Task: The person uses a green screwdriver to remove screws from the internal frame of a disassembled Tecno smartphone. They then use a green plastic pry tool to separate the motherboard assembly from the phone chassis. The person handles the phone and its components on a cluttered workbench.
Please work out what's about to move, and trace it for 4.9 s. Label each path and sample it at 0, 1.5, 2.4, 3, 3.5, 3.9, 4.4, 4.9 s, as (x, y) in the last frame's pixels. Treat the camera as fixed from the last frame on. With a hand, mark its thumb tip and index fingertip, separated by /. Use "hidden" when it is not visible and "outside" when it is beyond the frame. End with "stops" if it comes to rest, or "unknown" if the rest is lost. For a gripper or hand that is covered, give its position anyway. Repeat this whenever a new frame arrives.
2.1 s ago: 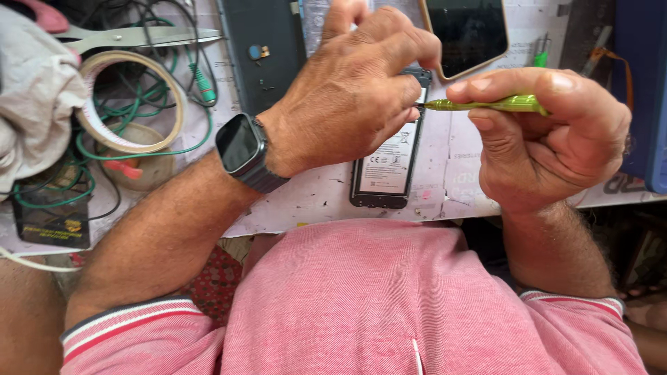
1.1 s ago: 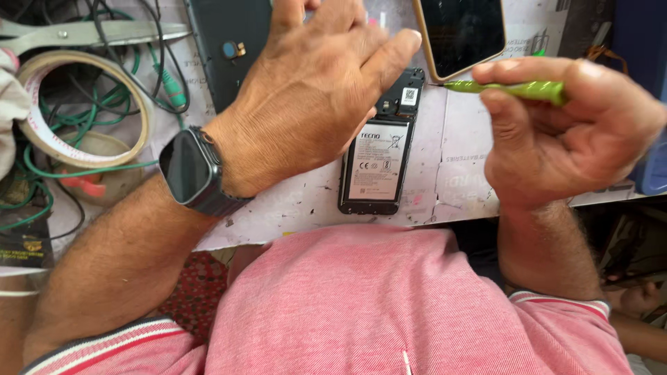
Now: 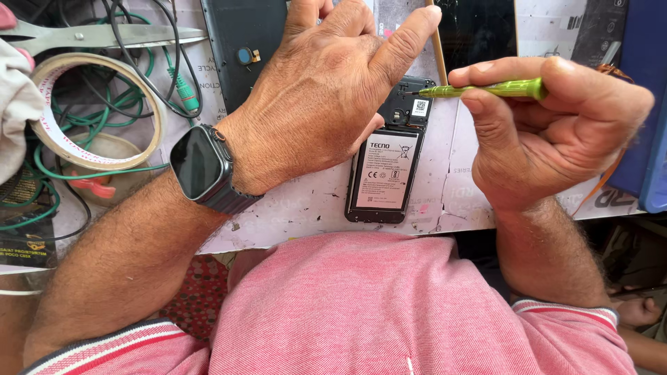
green screwdriver: (482, 91) (433, 106) (443, 97) (448, 95) (449, 94) (454, 95) (476, 100) (469, 107)
left hand: (379, 104)/(425, 6) (371, 91)/(418, 6) (372, 85)/(418, 2) (368, 88)/(414, 2) (369, 91)/(415, 2) (363, 103)/(413, 6) (372, 118)/(414, 11) (373, 122)/(420, 12)
right hand: (471, 98)/(553, 65) (434, 113)/(456, 91) (428, 115)/(456, 93) (440, 104)/(467, 75) (454, 93)/(478, 69) (466, 104)/(498, 77) (483, 108)/(528, 75) (467, 111)/(501, 85)

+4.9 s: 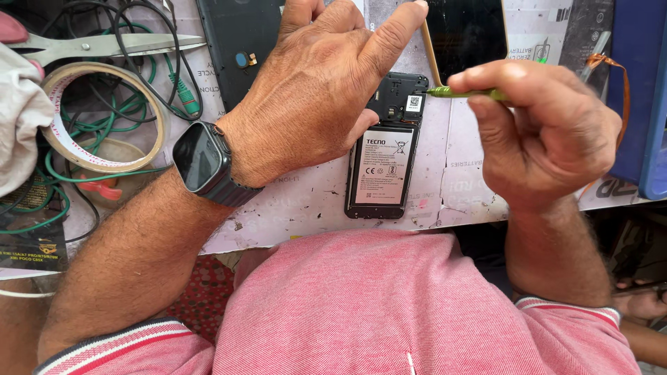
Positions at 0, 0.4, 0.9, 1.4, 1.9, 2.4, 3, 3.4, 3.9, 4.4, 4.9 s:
green screwdriver: (469, 94) (454, 87) (450, 92) (449, 93) (447, 91) (448, 93) (448, 91) (458, 85) (446, 91) (437, 93) (461, 89)
left hand: (371, 113)/outside (370, 116)/outside (370, 114)/outside (368, 120)/(411, 2) (368, 117)/outside (368, 117)/(409, 2) (367, 118)/outside (367, 118)/outside (368, 115)/outside (369, 116)/(406, 2) (368, 114)/(401, 1)
right hand: (468, 99)/(503, 69) (453, 99)/(475, 78) (456, 101)/(480, 82) (453, 98)/(478, 77) (461, 101)/(476, 79) (453, 103)/(478, 81) (450, 107)/(471, 84) (444, 112)/(472, 80) (449, 104)/(473, 81) (450, 104)/(470, 81) (461, 96)/(503, 69)

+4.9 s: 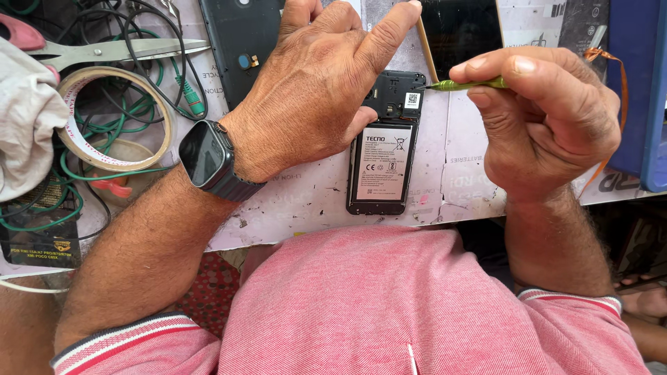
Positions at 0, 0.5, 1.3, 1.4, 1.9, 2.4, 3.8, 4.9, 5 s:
green screwdriver: (466, 84) (458, 85) (445, 117) (446, 118) (453, 128) (454, 129) (450, 122) (432, 150) (432, 149)
left hand: (374, 111)/outside (372, 111)/outside (364, 98)/(399, 12) (356, 88)/(396, 17) (379, 119)/(401, 38) (391, 99)/(398, 64) (368, 108)/outside (377, 95)/(408, 58) (382, 97)/(407, 61)
right hand: (466, 91)/(509, 63) (466, 87)/(508, 57) (415, 114)/(411, 82) (415, 115)/(412, 82) (417, 118)/(417, 88) (419, 118)/(419, 91) (403, 115)/(419, 72) (407, 112)/(409, 81) (408, 111)/(407, 78)

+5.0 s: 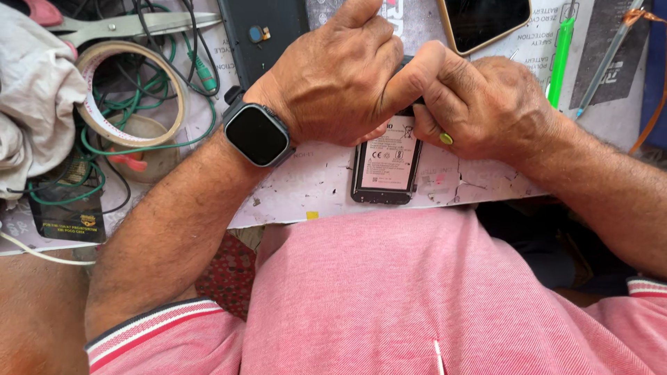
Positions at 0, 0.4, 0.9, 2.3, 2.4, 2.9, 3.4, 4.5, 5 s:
green screwdriver: (446, 139) (443, 136) (440, 131) (444, 111) (427, 110) (413, 129) (469, 102) (481, 75) (474, 63)
opened Tecno smartphone: (390, 135) (390, 134) (393, 130) (385, 137) (382, 135) (373, 139) (383, 132) stops
left hand: (395, 86)/(421, 48) (395, 89)/(409, 59) (381, 89)/(414, 51) (363, 81)/outside (364, 84)/outside (369, 84)/outside (379, 117)/(385, 58) (375, 110)/(376, 55) (375, 113)/(371, 57)
right hand: (422, 100)/(421, 66) (420, 92)/(421, 67) (413, 96)/(422, 65) (404, 131)/(418, 72) (393, 127)/(401, 66) (378, 117)/(396, 65) (420, 120)/(435, 64) (482, 87)/(545, 33) (475, 75)/(534, 31)

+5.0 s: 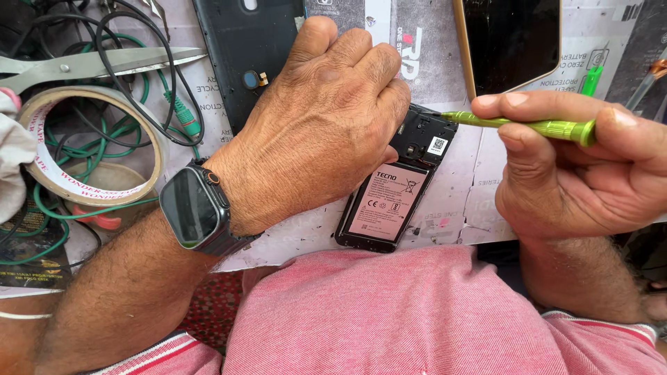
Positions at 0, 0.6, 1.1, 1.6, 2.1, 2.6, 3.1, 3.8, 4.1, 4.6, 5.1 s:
green screwdriver: (516, 124) (489, 130) (469, 121) (470, 122) (467, 122) (460, 127) (447, 124) (451, 114) (443, 118) (434, 118) (437, 120)
left hand: (391, 156)/(394, 97) (391, 154)/(393, 98) (389, 147)/(388, 100) (383, 137)/(385, 100) (384, 148)/(387, 98) (386, 151)/(389, 96) (387, 155)/(389, 92) (385, 152)/(393, 88) stops
right hand: (516, 138)/(592, 103) (478, 144)/(539, 127) (478, 137)/(502, 120) (493, 139)/(542, 107) (484, 137)/(523, 105) (457, 142)/(503, 114) (443, 143)/(479, 119) (449, 126)/(482, 109) (452, 131)/(483, 109) (446, 135)/(470, 119) (438, 139)/(469, 117)

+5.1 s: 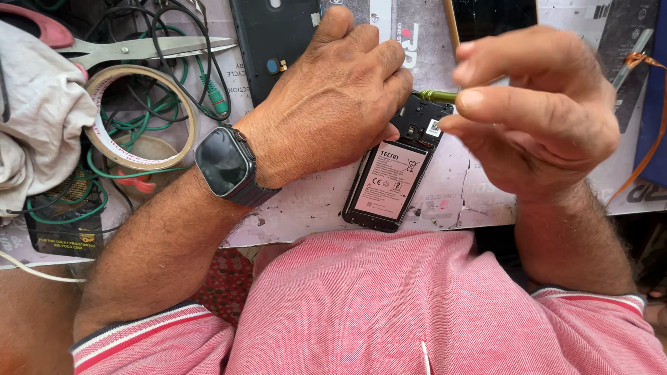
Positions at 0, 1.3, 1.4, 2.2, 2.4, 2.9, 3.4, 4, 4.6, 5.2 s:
green screwdriver: (440, 97) (442, 88) (441, 95) (465, 88) (481, 80) hidden hidden (481, 114) (499, 108) (501, 111)
opened Tecno smartphone: (398, 161) (400, 155) (398, 155) (397, 157) (398, 155) (399, 151) (400, 150) (404, 149) (401, 153) (401, 155)
black motherboard cover with QR sticker: (422, 119) (422, 119) (422, 119) (422, 119) (422, 119) (430, 106) (424, 105) (435, 103) (432, 104) (431, 107)
left hand: (390, 138)/(396, 83) (392, 133)/(398, 80) (392, 133)/(398, 80) (392, 134)/(397, 81) (392, 131)/(398, 77) (396, 123)/(397, 71) (395, 123)/(395, 68) (401, 126)/(404, 67) (402, 128)/(407, 65) (400, 130)/(409, 72)
right hand: (441, 117)/(468, 91) (439, 115)/(468, 86) (439, 114)/(468, 86) (450, 106)/(487, 66) (461, 106)/(501, 58) (430, 133)/(446, 73) (433, 133)/(433, 79) (440, 131)/(459, 71) (438, 133)/(458, 81) (438, 137)/(457, 84)

